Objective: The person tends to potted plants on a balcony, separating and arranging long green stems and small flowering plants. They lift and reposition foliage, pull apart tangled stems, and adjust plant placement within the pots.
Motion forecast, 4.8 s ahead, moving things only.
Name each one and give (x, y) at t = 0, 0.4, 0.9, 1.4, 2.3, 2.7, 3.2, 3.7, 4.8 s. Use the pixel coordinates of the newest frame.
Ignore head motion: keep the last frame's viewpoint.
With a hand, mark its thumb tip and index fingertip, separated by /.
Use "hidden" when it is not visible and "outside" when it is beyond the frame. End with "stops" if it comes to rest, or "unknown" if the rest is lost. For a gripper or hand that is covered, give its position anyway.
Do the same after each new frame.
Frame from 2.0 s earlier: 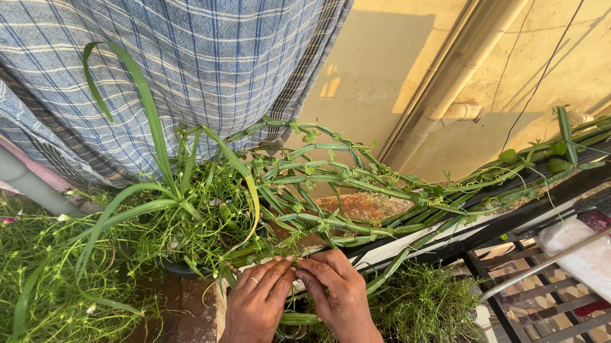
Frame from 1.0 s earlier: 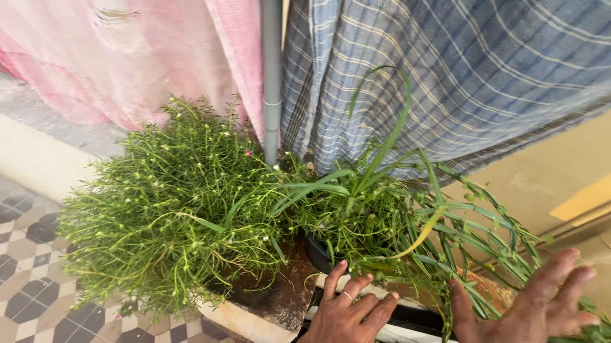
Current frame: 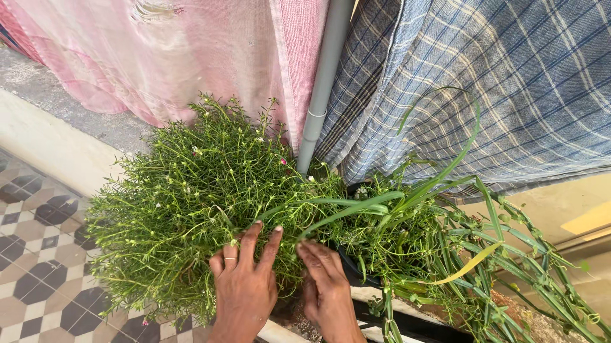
bushy moss rose plant with small flowers: (196, 210) (205, 207) (203, 207) (212, 205) (211, 206) (209, 204) (222, 198) (236, 186) (226, 187)
left hand: (268, 273)/(277, 231) (263, 275)/(272, 257) (278, 265)/(277, 243) (262, 271)/(267, 250) (260, 265)/(264, 246) (252, 296)/(259, 278) (253, 305)/(260, 285) (278, 269)/(277, 269) (259, 282)/(264, 281)
right hand: (313, 280)/(301, 250) (321, 288)/(304, 271) (305, 264)/(307, 248) (278, 264)/(278, 251) (290, 281)/(290, 266) (297, 283)/(300, 276) (277, 292)/(279, 282) (293, 330)/(295, 319) (266, 301)/(267, 283)

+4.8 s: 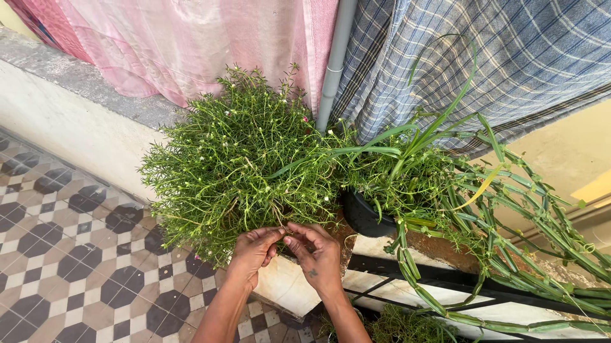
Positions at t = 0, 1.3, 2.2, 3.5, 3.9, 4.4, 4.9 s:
thin dry stem piece: (284, 229) (290, 222) (293, 243) (292, 248) (283, 232) (284, 256) hidden
left hand: (280, 232)/(284, 232) (281, 223)/(281, 228) (273, 223)/(278, 229) (275, 222)/(279, 226) (277, 224)/(281, 228) (274, 224)/(280, 227) (301, 252)/(310, 250)
right hand: (288, 242)/(289, 226) (302, 228)/(297, 216) (322, 250)/(311, 238) (301, 261)/(297, 251) (285, 243)/(289, 230) (293, 260)/(293, 258) (346, 258)/(343, 250)

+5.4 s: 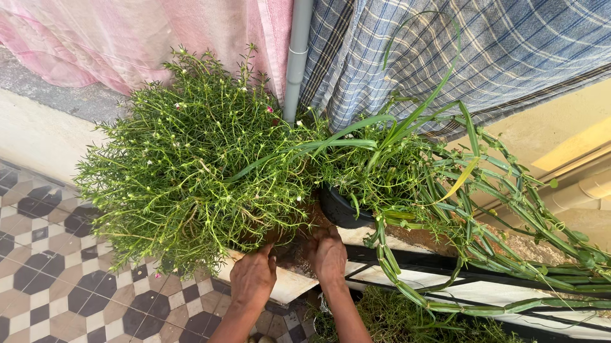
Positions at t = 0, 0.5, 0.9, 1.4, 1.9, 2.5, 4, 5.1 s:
bushy moss rose plant with small flowers: (196, 162) (196, 162) (196, 162) (196, 171) (200, 179) (204, 174) (198, 174) (198, 174)
left hand: (269, 259)/(268, 248) (286, 268)/(291, 259) (291, 269)/(293, 264) (277, 232)/(280, 232) (286, 238)/(278, 208) (287, 232)/(276, 213) (289, 232)/(287, 228) (281, 217)/(285, 223)
right hand: (317, 242)/(315, 232) (315, 250)/(318, 248) (335, 256)/(331, 253) (360, 285)/(354, 285) (355, 283)/(350, 272) (302, 250)/(304, 243) (309, 266)/(308, 262) (336, 280)/(330, 271)

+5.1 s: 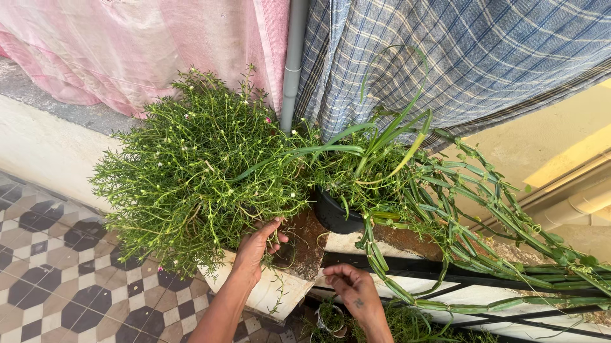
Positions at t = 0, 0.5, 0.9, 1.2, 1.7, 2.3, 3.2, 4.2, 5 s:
bushy moss rose plant with small flowers: (202, 173) (205, 175) (207, 176) (198, 172) (203, 171) (198, 171) (198, 174) (188, 167) (190, 170)
left hand: (277, 218)/(280, 224) (256, 221)/(265, 220) (244, 218)/(265, 226) (224, 200)/(257, 206) (223, 196)/(252, 202) (228, 199)/(253, 205) (261, 206)/(257, 206) (231, 182)/(255, 164) (252, 198)/(256, 181)
right hand: (329, 280)/(323, 272) (325, 254)/(319, 241) (295, 257)/(273, 238) (279, 243)/(271, 233) (284, 206)/(288, 202) (286, 207)/(285, 209) (287, 220)/(298, 205) (296, 184)/(288, 178) (275, 208)/(271, 208)

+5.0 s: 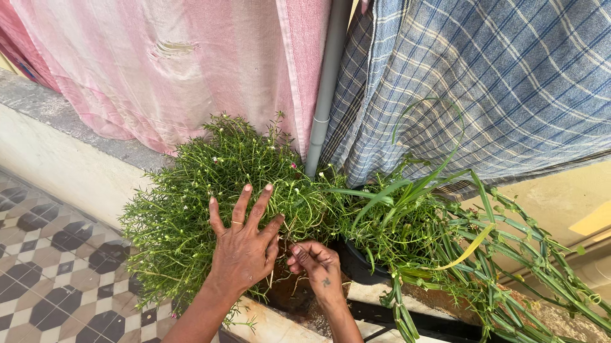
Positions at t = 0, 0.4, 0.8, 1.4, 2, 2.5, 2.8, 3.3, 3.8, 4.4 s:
left hand: (275, 239)/(280, 222) (283, 257)/(289, 241) (278, 231)/(277, 232) (278, 224)/(275, 214) (272, 226)/(270, 216) (268, 225)/(277, 209) (272, 226)/(278, 208) (268, 225)/(275, 203) (268, 228)/(270, 199) (269, 223)/(261, 201)
right hand: (297, 248)/(292, 248) (297, 250)/(293, 250) (302, 258)/(298, 260) (314, 258)/(310, 244) (299, 251)/(311, 215) (285, 261)/(275, 222) (307, 247)/(304, 229) (294, 231)/(304, 185) (289, 246)/(285, 208) (350, 215)/(358, 180)

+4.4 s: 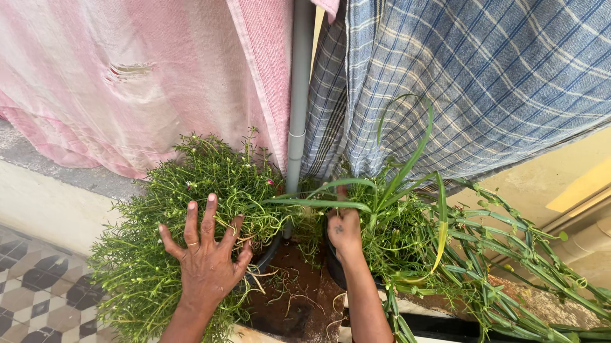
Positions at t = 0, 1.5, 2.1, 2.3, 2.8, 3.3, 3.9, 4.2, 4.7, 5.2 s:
bushy moss rose plant with small flowers: (186, 231) (173, 240) (176, 248) (172, 251) (177, 284) stops
small plant with tangled trailing stems: (372, 229) (371, 216) (350, 227) (349, 227) (362, 229) (355, 227) (347, 221) (346, 221) (341, 237) (347, 250)
plant with long strap-like leaves: (384, 198) (404, 206) (413, 229) (418, 229) (415, 224) (417, 218) (405, 199) (399, 205) stops
left hand: (249, 244)/(238, 222) (250, 250)/(243, 223) (249, 245)/(242, 222) (252, 249)/(248, 219) (280, 307)/(284, 295) (308, 247)/(297, 232) (298, 160)/(303, 146) (303, 154)/(303, 138) (249, 178)/(254, 174) (265, 272)/(288, 241)
right hand: (336, 223)/(340, 185) (346, 174)/(334, 165) (352, 251)/(343, 250) (351, 265)/(345, 260) (348, 265)/(341, 262) (362, 245)/(346, 243) (416, 256)/(416, 245) (417, 273)/(411, 235) (423, 279)/(427, 284) (404, 314)/(413, 304)

